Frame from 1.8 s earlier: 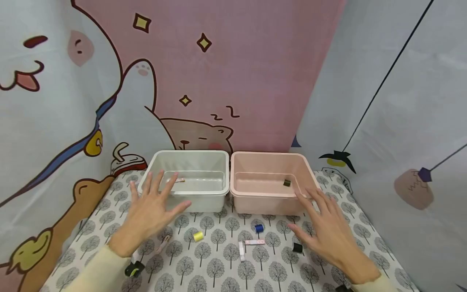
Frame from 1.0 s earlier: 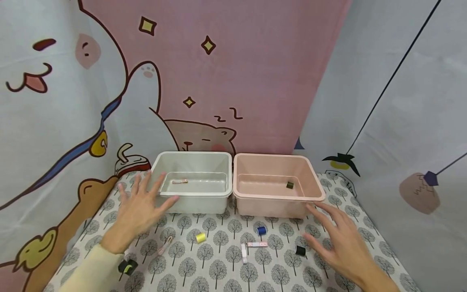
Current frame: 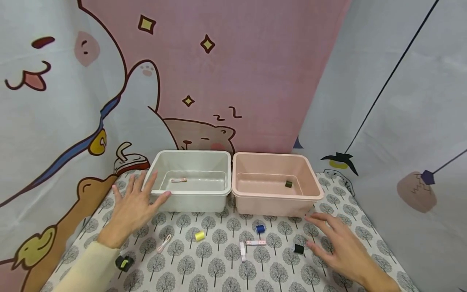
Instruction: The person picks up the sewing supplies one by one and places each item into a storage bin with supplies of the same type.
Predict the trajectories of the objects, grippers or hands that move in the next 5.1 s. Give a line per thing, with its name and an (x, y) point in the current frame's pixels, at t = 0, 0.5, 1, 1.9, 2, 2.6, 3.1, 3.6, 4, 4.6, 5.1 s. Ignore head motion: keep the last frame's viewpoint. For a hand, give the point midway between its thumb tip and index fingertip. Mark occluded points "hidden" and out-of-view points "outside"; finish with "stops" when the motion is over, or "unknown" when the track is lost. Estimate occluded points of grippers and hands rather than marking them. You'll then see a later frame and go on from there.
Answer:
right hand: (310, 232) (308, 234) (305, 238) (303, 245) (302, 245) (301, 249) (300, 251) (301, 253) (301, 252) (300, 250) (299, 246)

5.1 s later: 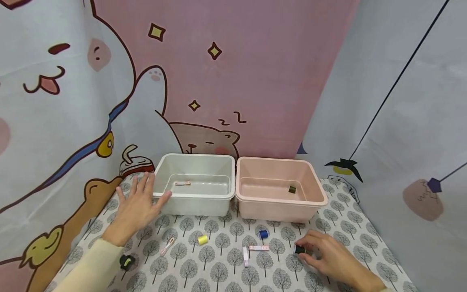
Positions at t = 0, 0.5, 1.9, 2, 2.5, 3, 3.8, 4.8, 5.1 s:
black thread spool: (300, 249) (299, 245) (293, 229) (293, 228) (291, 222) (290, 217) (287, 209) (286, 199) (286, 195)
right hand: (302, 251) (303, 247) (297, 233) (297, 232) (294, 225) (293, 219) (291, 211) (290, 201) (290, 198)

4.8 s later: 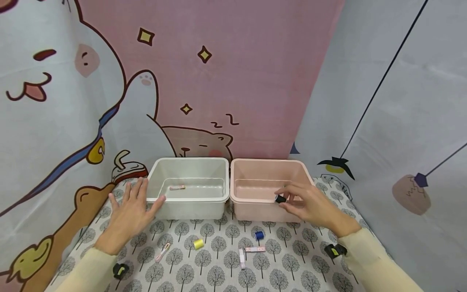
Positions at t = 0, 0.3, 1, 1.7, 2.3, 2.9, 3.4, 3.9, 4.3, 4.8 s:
black thread spool: (280, 199) (280, 195) (280, 188) (280, 180) (279, 175) (277, 169) (275, 166) (272, 165) (268, 190) (268, 190)
right hand: (284, 201) (284, 198) (286, 193) (282, 181) (283, 176) (281, 171) (278, 168) (276, 166) (277, 166) (280, 169)

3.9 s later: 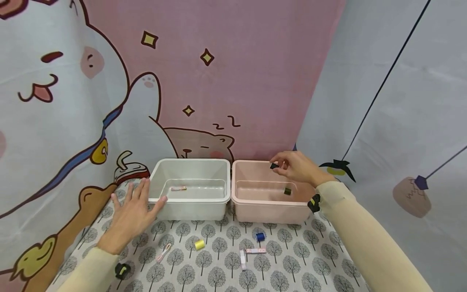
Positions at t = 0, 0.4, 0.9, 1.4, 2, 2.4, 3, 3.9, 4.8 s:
black thread spool: (274, 166) (269, 191) stops
right hand: (277, 168) (278, 168) (281, 170) (283, 175) (286, 186) (286, 195) (283, 210) (274, 227) (263, 239)

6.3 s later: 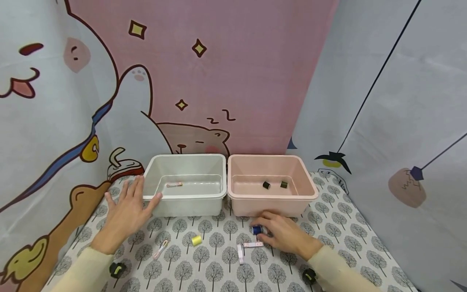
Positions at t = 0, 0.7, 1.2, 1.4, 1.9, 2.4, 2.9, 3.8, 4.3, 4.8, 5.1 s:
blue thread spool: (256, 230) (256, 230) (256, 228) (257, 227) (256, 225) (255, 222) (254, 214) (257, 182) (259, 172) (255, 167) (254, 165)
right hand: (259, 231) (259, 231) (259, 230) (259, 229) (260, 228) (259, 224) (258, 217) (263, 185) (262, 174) (259, 171) (257, 169)

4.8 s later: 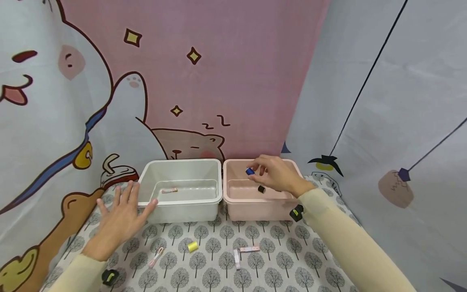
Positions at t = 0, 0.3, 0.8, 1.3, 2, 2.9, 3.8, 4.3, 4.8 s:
blue thread spool: (250, 171) (249, 169) (245, 166) (245, 165) (246, 192) stops
right hand: (254, 174) (252, 172) (249, 168) (248, 167) (251, 167) (258, 172) (263, 186) (263, 194) (262, 203)

